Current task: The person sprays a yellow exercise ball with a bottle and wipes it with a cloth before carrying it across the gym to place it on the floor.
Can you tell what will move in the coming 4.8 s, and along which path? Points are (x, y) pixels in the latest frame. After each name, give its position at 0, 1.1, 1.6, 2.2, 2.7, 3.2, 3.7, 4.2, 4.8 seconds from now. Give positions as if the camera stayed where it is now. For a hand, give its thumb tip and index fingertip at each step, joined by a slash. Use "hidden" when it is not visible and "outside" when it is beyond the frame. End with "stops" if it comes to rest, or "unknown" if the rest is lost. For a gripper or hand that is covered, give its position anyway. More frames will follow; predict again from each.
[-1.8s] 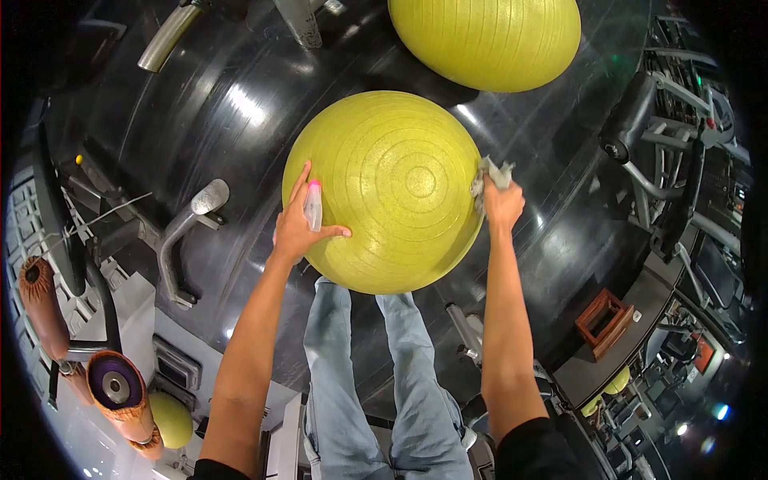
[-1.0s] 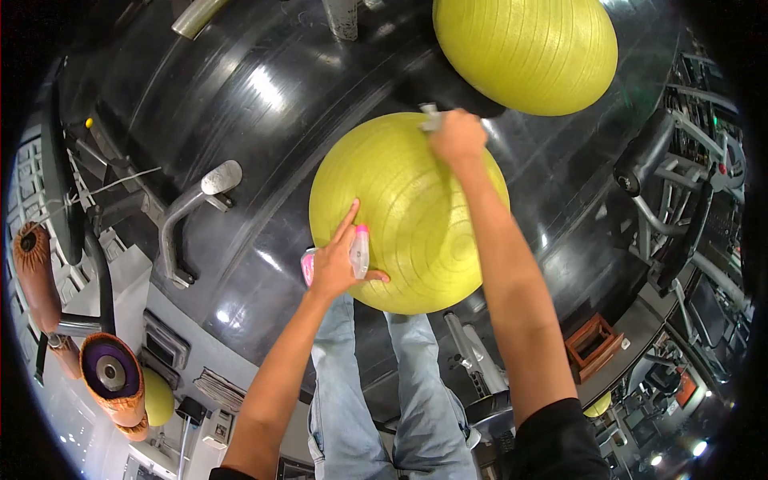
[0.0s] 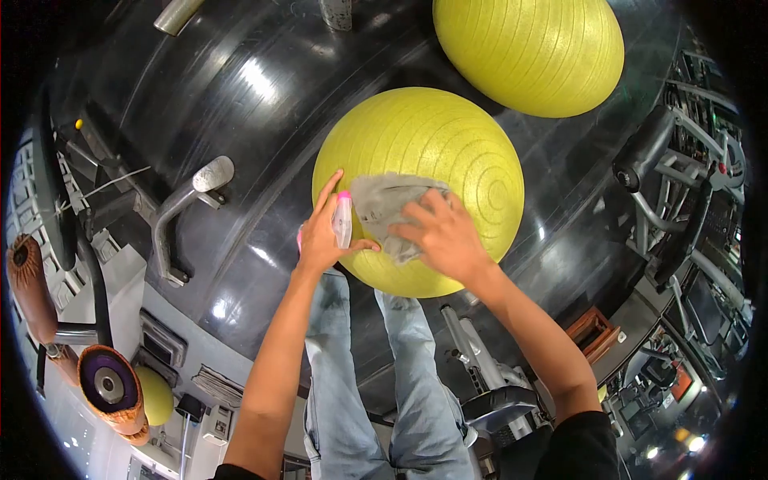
yellow exercise ball: (419, 192) (434, 185) (418, 187) (418, 190) (398, 209) (397, 215) (392, 227) (390, 219) (423, 188)
clear spray bottle with pink nozzle: (326, 229) (349, 139) (337, 168) (350, 200) (320, 256) (341, 263) (353, 290) (306, 269) (335, 207)
gray cleaning cloth: (394, 211) (403, 223) (490, 215) (506, 198) (484, 187) (412, 130) (413, 138) (360, 145) (381, 213)
left hand: (378, 249)/(346, 199) (416, 169)/(380, 94) (397, 198)/(360, 120) (410, 224)/(373, 159) (375, 277)/(343, 221) (401, 281)/(368, 229) (403, 302)/(384, 260) (360, 269)/(330, 236) (365, 211)/(343, 167)
right hand: (421, 238)/(395, 228) (409, 264)/(404, 226) (484, 227)/(493, 211) (505, 190)/(505, 191) (481, 199)/(488, 193) (417, 146)/(422, 136) (406, 157)/(417, 147) (379, 160)/(369, 141) (405, 231)/(386, 220)

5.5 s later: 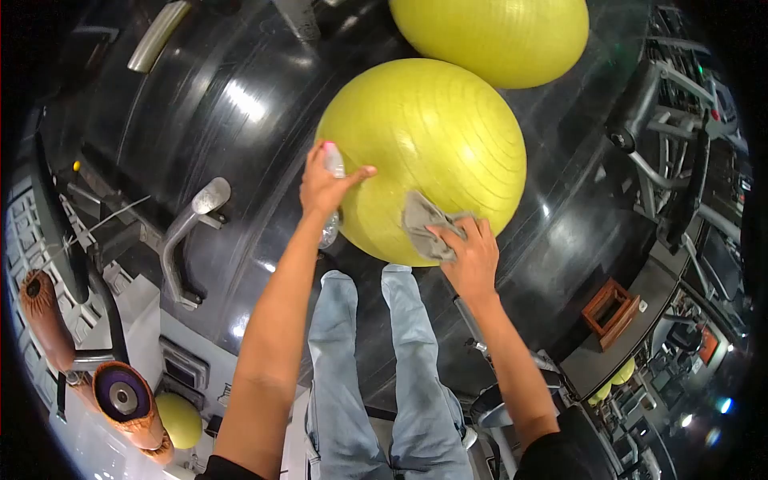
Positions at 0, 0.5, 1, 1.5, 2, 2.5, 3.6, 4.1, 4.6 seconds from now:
yellow exercise ball: (421, 162) (417, 153) (420, 168) (402, 212) (402, 231) (397, 239) (398, 229) (423, 218) (437, 198)
clear spray bottle with pink nozzle: (331, 192) (324, 119) (407, 156) (336, 177) (349, 236) (343, 266) (323, 288) (328, 279) (348, 234)
gray cleaning cloth: (430, 227) (452, 251) (510, 219) (481, 266) (460, 186) (428, 157) (312, 230) (366, 150) (393, 225)
left hand: (373, 175)/(326, 144) (367, 89)/(328, 72) (425, 177)/(391, 110) (359, 186)/(319, 144) (384, 258)/(339, 199) (396, 281)/(354, 223) (379, 267)/(330, 242) (381, 278)/(345, 245) (388, 231)/(357, 194)
right hand: (442, 252)/(434, 230) (451, 241)/(451, 236) (513, 201)/(499, 215) (478, 254)/(481, 255) (464, 191)/(470, 186) (420, 165)/(427, 163) (328, 229)/(316, 224) (373, 155)/(364, 145) (423, 230)/(399, 227)

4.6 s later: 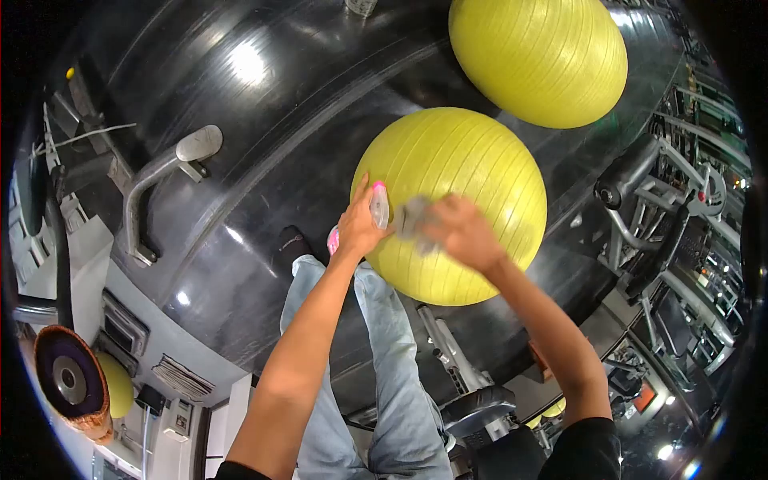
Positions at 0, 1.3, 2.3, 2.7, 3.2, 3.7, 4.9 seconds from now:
yellow exercise ball: (449, 206) (476, 184) (441, 200) (441, 200) (443, 202) (426, 188) hidden
clear spray bottle with pink nozzle: (361, 221) (398, 173) (285, 176) (279, 187) stops
gray cleaning cloth: (416, 223) (444, 276) (315, 174) stops
left hand: (398, 228)/(374, 182) (441, 163)/(404, 145) (296, 182)/(284, 163) (287, 208)/(269, 167) (412, 164)/(373, 134) (405, 133)/(363, 116) unknown
right hand: (442, 235)/(421, 226) (447, 295)/(446, 271) (311, 175)/(330, 159) (298, 198)/(317, 167) (564, 217)/(565, 211) (513, 199)/(493, 193) unknown

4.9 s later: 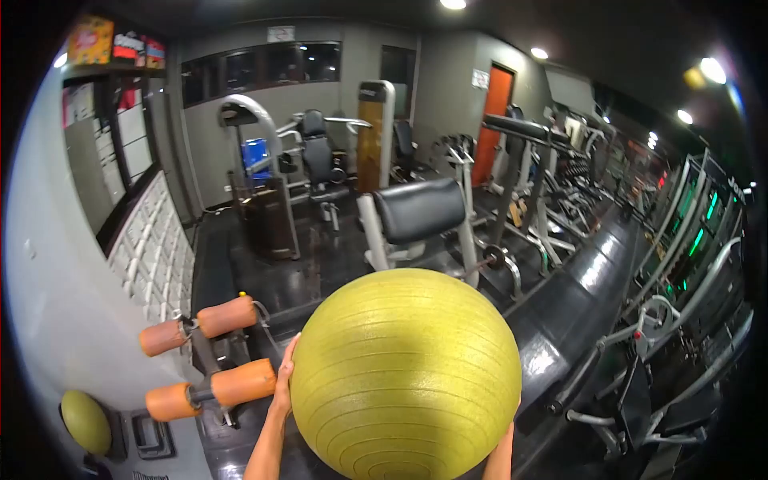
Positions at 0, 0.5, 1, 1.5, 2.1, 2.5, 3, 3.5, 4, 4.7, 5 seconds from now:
yellow exercise ball: (406, 378) (192, 399) (142, 344) (126, 321) (104, 391) (91, 425) (90, 424) (89, 414) (110, 416) stops
left hand: (290, 365)/(298, 338) (86, 408)/(97, 371) (59, 351)/(72, 324) (60, 296)/(75, 276) (55, 324)/(74, 313) (45, 362)/(61, 351) (59, 376)/(72, 376) (67, 377)/(77, 379) (97, 407)/(104, 400) (104, 410)/(106, 398) (98, 420)/(101, 413)

